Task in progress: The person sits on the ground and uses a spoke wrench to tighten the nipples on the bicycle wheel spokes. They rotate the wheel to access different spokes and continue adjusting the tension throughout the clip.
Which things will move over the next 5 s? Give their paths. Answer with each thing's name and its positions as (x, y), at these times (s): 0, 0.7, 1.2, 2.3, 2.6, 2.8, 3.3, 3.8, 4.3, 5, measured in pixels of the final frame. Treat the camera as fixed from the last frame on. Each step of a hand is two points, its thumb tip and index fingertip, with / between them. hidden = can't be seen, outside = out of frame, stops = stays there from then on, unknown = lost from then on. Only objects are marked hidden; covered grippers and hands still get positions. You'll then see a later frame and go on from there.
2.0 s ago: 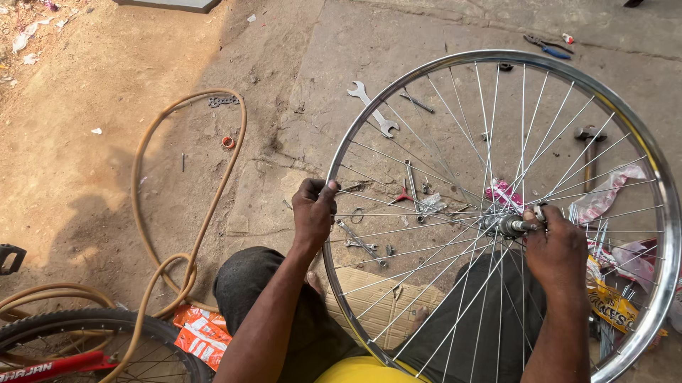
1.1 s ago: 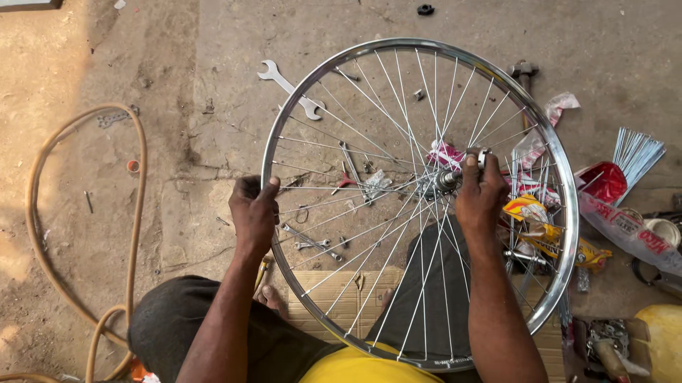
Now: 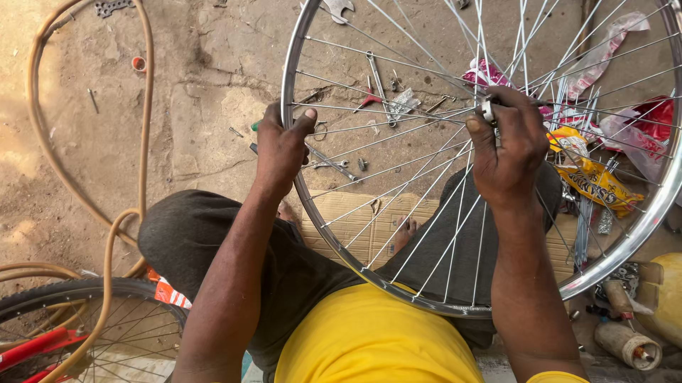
chrome spoked bicycle wheel: (490, 115) (513, 125) (505, 123) (548, 159) (540, 130) (547, 138) (551, 142) (547, 129) (543, 121) (555, 127)
ring-shaped metal spoke wrench: (488, 110) (382, 167) (389, 145) (431, 85) (400, 151) (383, 182) (380, 202) (381, 190) (370, 183) (371, 160)
left hand: (311, 109)/(294, 99) (291, 97)/(310, 111) (313, 120)/(300, 101) (326, 100)/(315, 66) (335, 94)/(325, 61) (339, 98)/(323, 68) (348, 98)/(336, 57) (362, 75)/(352, 34) (368, 81)/(350, 49) (369, 84)/(362, 64)
right hand: (467, 114)/(481, 108) (381, 186)/(381, 171) (389, 160)/(393, 143) (419, 98)/(434, 90) (400, 163)/(402, 150) (384, 193)/(385, 178) (387, 205)/(380, 192) (384, 209)/(388, 189) (376, 186)/(371, 173) (379, 171)/(374, 149)

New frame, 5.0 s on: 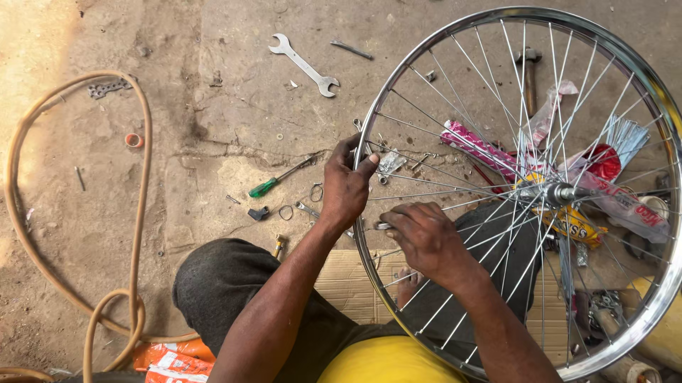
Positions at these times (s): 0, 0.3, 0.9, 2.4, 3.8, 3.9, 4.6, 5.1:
ring-shaped metal spoke wrench: (384, 226) (382, 231) (408, 219) (383, 232) stops
left hand: (375, 157)/(364, 139) (380, 162)/(371, 143) (380, 164)/(371, 148) (384, 169)/(375, 152) (383, 170)/(372, 151) stops
right hand: (392, 235)/(387, 216) (385, 241)/(379, 225) (400, 236)/(407, 218) (393, 253)/(390, 240) (389, 251)/(388, 230) (389, 251)/(389, 236) (379, 243)/(382, 222) (391, 248)/(389, 235)

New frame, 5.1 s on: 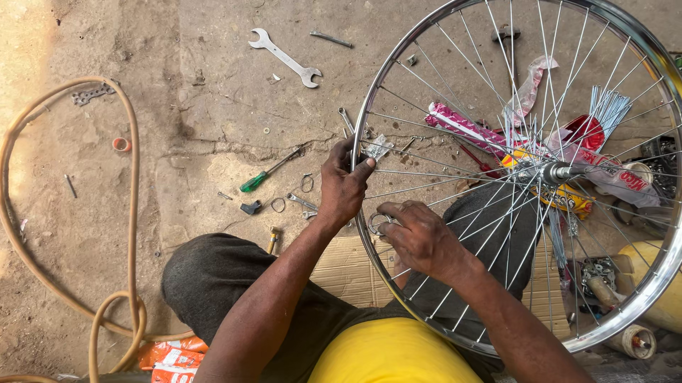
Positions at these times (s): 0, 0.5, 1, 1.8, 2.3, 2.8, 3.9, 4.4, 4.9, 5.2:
ring-shaped metal spoke wrench: (379, 223) (381, 226) (381, 225) (391, 199) (378, 228) (373, 235) (377, 235) (373, 214) (371, 239) (375, 242)
left hand: (372, 160)/(359, 140) (371, 162)/(357, 142) (373, 164)/(359, 141) (374, 167)/(359, 147) (371, 149)/(357, 126) (366, 155)/(352, 127) (367, 160)/(354, 133) (371, 162)/(354, 134) (366, 148)/(350, 119) (365, 152)/(351, 123)
right hand: (387, 238)/(384, 225) (381, 243)/(379, 228) (384, 247)/(385, 225) (398, 218)/(394, 207) (381, 235)/(376, 222) (376, 247)/(371, 221) (378, 251)/(381, 237) (380, 219)/(378, 209) (393, 236)/(387, 233) (393, 236)/(380, 219)

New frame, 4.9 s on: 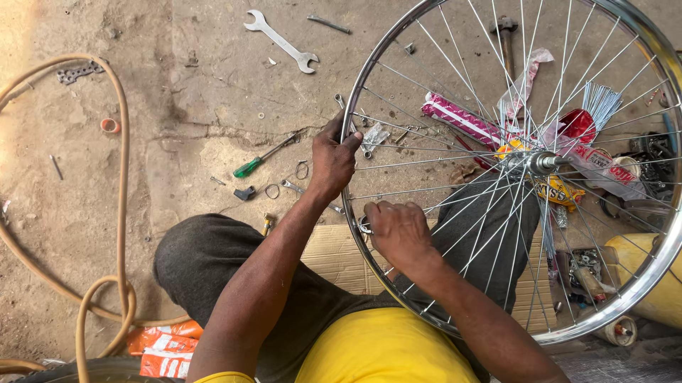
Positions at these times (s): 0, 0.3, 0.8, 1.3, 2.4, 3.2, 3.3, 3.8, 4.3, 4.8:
ring-shaped metal spoke wrench: (365, 224) (369, 226) (367, 224) (370, 224) (369, 233) (366, 233) (371, 232) (372, 231) (368, 205) (362, 212)
right hand: (387, 221)/(381, 218) (386, 221)/(375, 204) (384, 227)/(380, 215) (388, 228)/(379, 209) (372, 246)/(365, 219) (385, 236)/(382, 224) (371, 249)/(366, 220) (372, 251)/(367, 222) (368, 212)/(365, 202) (373, 221)/(369, 203)

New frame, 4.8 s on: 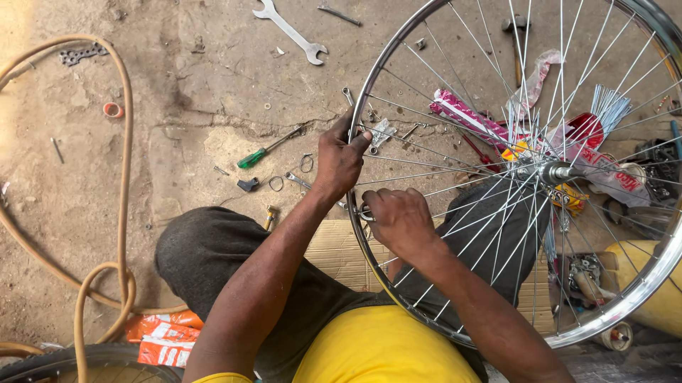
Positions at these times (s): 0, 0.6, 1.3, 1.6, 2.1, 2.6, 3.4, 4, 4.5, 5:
ring-shaped metal spoke wrench: (367, 212) (373, 213) (371, 216) (374, 224) (372, 231) (391, 218) (368, 222) (371, 225) stops
right hand: (378, 222)/(375, 204) (386, 230)/(382, 220) (385, 213)/(375, 201) (374, 242)/(380, 233) (379, 231)/(373, 212) (386, 225)/(388, 212) (372, 230)/(370, 215) (379, 238)/(378, 225) (378, 243)/(369, 217) (375, 244)/(367, 213)

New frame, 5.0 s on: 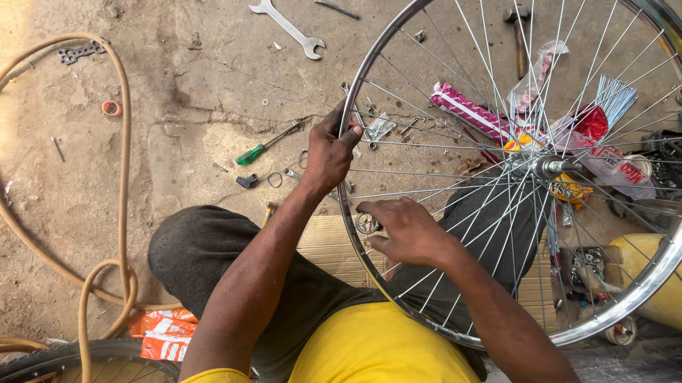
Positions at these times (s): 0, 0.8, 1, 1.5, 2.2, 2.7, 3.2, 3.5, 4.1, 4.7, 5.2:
ring-shaped metal spoke wrench: (367, 223) (367, 222) (370, 223) (364, 224) (382, 201) (407, 191) (408, 190) (407, 191) (385, 199) (365, 207) (368, 227)
right hand: (370, 240)/(361, 209) (367, 239)/(372, 224) (373, 237)/(376, 227) (367, 236)/(365, 212) (389, 202)/(381, 196) (432, 185)/(410, 194) (436, 178)/(400, 191) (426, 199)/(403, 189) (367, 208)/(374, 192) (366, 214)/(363, 199) (382, 231)/(378, 218)

